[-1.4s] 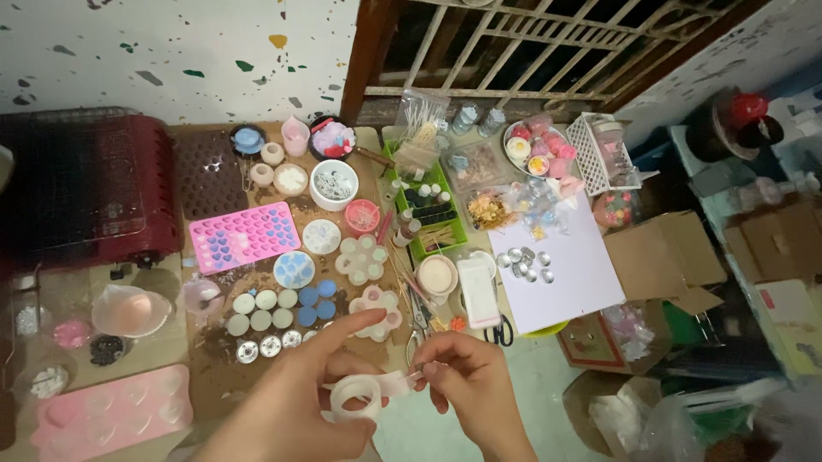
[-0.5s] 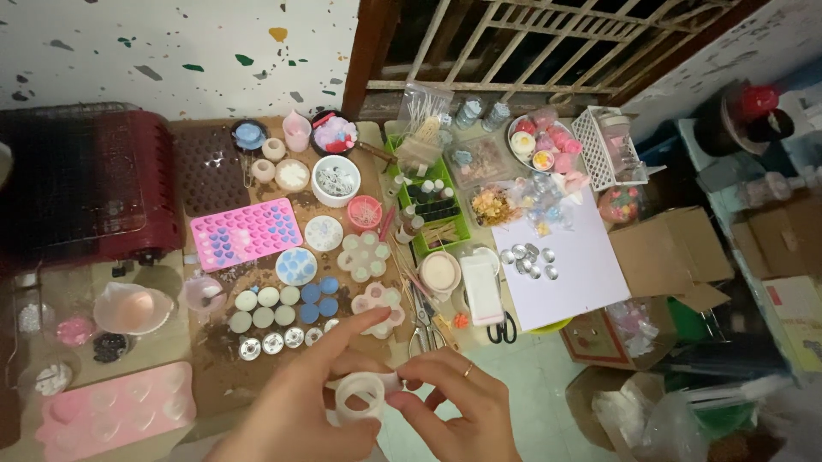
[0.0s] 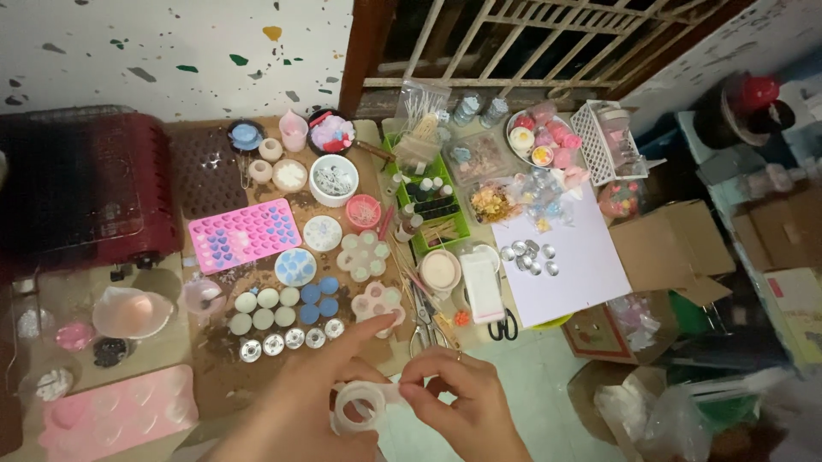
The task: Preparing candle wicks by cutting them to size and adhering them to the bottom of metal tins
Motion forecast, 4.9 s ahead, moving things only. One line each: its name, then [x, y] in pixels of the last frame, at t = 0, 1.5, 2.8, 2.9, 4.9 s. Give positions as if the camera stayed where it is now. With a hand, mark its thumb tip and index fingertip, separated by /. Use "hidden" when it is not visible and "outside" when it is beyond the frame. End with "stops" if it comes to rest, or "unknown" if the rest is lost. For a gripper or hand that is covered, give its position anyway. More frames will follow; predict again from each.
short white candle wick: hidden [409, 335] [377, 391] [401, 401] hidden
left hand: [360, 446]/[392, 328] [403, 340]/[406, 327] [363, 400]/[365, 370] [394, 402]/[392, 362] [574, 274]/[579, 258]
right hand: [406, 398]/[407, 388] [418, 335]/[412, 332] [379, 404]/[389, 386] [410, 402]/[428, 380] [569, 369]/[560, 371]

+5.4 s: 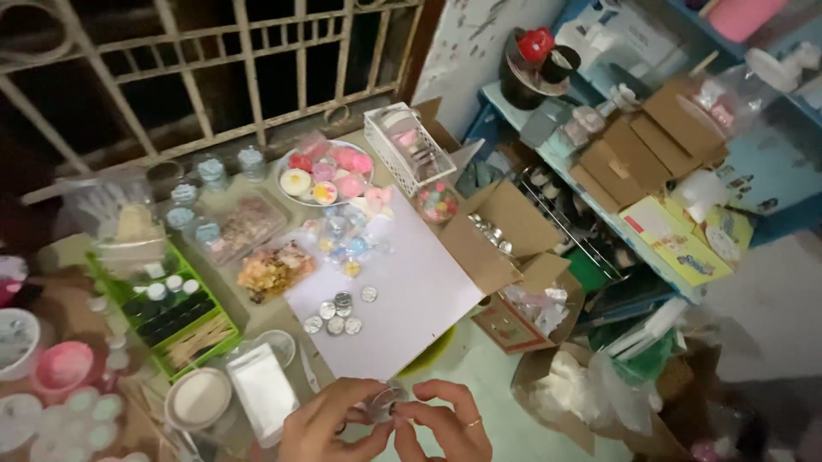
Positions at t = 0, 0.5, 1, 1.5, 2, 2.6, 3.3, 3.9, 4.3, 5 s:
small round metal tin: [385, 404] [357, 452] [337, 460] outside outside outside outside stops
left hand: [385, 427]/[380, 389] outside/[355, 444] outside/[326, 457] outside outside outside unknown
right hand: [398, 422]/[401, 415] outside/[365, 460] outside outside outside outside outside [198, 430]/[195, 414] [186, 405]/[192, 399] outside/[259, 450]

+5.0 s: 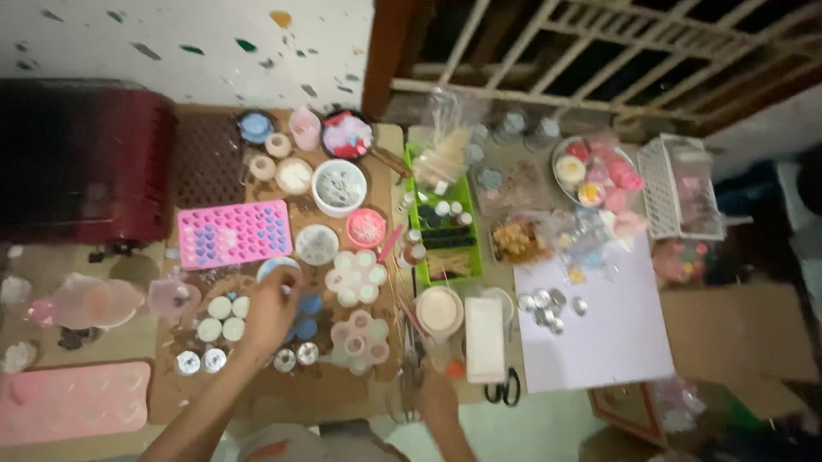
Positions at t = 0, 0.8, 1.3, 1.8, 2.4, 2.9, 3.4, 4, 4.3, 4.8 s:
large silver scissors: [412, 366] [410, 358] [417, 362] [426, 366] [415, 383] [416, 408] [418, 430] [412, 443] [410, 446] [406, 456]
short white candle wick: hidden hidden hidden hidden [365, 329] [362, 357] [357, 375] [363, 400] [365, 402] [367, 418]
left hand: [301, 286]/[300, 279] [358, 225]/[362, 221] [357, 226]/[363, 220] [379, 238]/[382, 224] [338, 338]/[378, 327] [334, 375]/[380, 353] [337, 387]/[370, 382] [344, 414]/[374, 413] [347, 429]/[376, 419] [352, 442]/[382, 429]
right hand: [413, 375]/[419, 368] [402, 391]/[415, 374] unknown

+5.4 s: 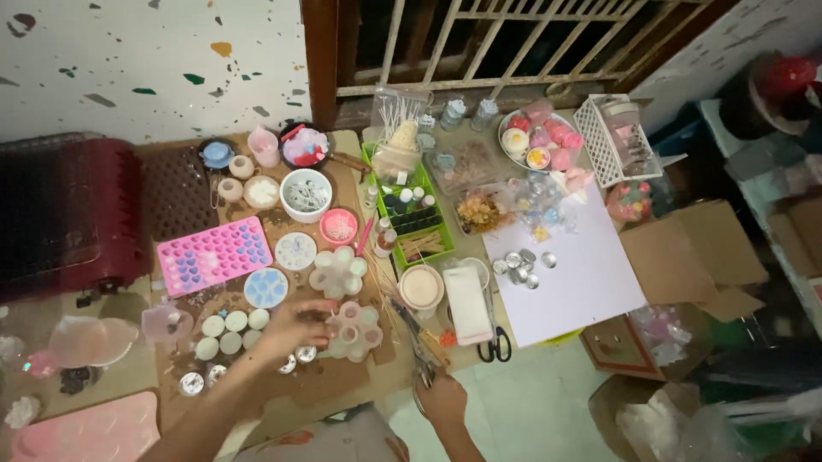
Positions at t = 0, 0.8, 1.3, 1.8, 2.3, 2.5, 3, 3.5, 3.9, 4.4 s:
large silver scissors: [421, 361] [406, 333] stops
short white candle wick: [358, 343] [360, 325] [316, 329] hidden hidden hidden [299, 351] [309, 366] [311, 370] [239, 422]
left hand: [329, 330]/[336, 304] [349, 348]/[366, 320] [300, 345]/[312, 319] [89, 378]/[89, 379] [65, 380]/[86, 393] [67, 374]/[91, 376] [72, 382]/[71, 388] [230, 393]/[233, 401] [214, 393]/[217, 396] [212, 421]/[219, 416]
right hand: [420, 378]/[437, 377] [359, 333]/[362, 316] [324, 329]/[322, 324] [276, 323]/[284, 322] [285, 337]/[289, 336] [275, 348]/[281, 346] [300, 354]/[301, 353] [311, 367]/[314, 368] [313, 376]/[315, 374] [249, 437]/[250, 432]

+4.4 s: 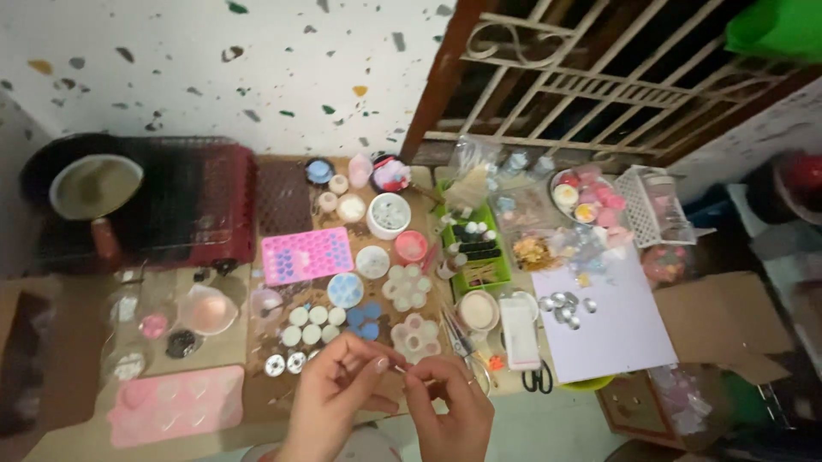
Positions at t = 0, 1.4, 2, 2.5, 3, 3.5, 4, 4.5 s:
short white candle wick: [401, 370] hidden hidden hidden hidden hidden [469, 434] [454, 407]
small metal wick tab: [392, 366] hidden hidden hidden hidden hidden hidden [449, 422]
left hand: [379, 365]/[382, 364] [423, 459]/[456, 437] outside outside outside outside/[516, 443] [458, 450]/[465, 441] [439, 418]/[441, 409]
right hand: [408, 383]/[412, 377] [438, 434]/[437, 428] [448, 459]/[457, 437] outside/[464, 423] outside/[490, 451] outside [460, 437]/[472, 447] [463, 431]/[464, 423]

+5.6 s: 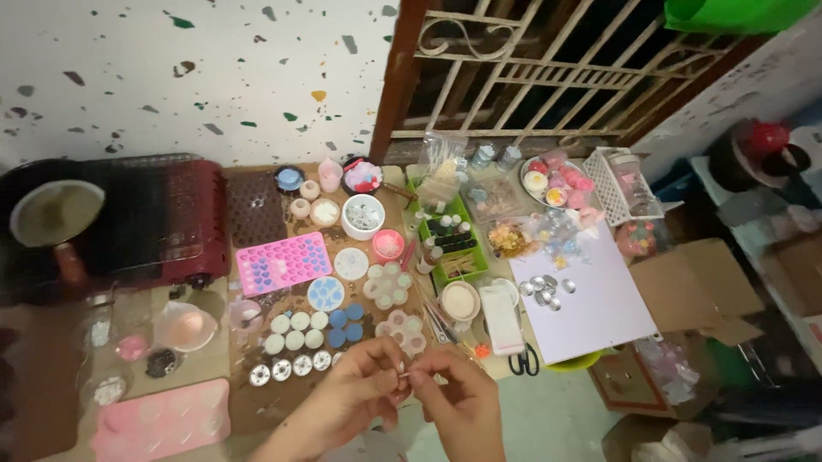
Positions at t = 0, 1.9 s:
left hand: [396, 377]/[397, 370] [385, 378]/[386, 322]

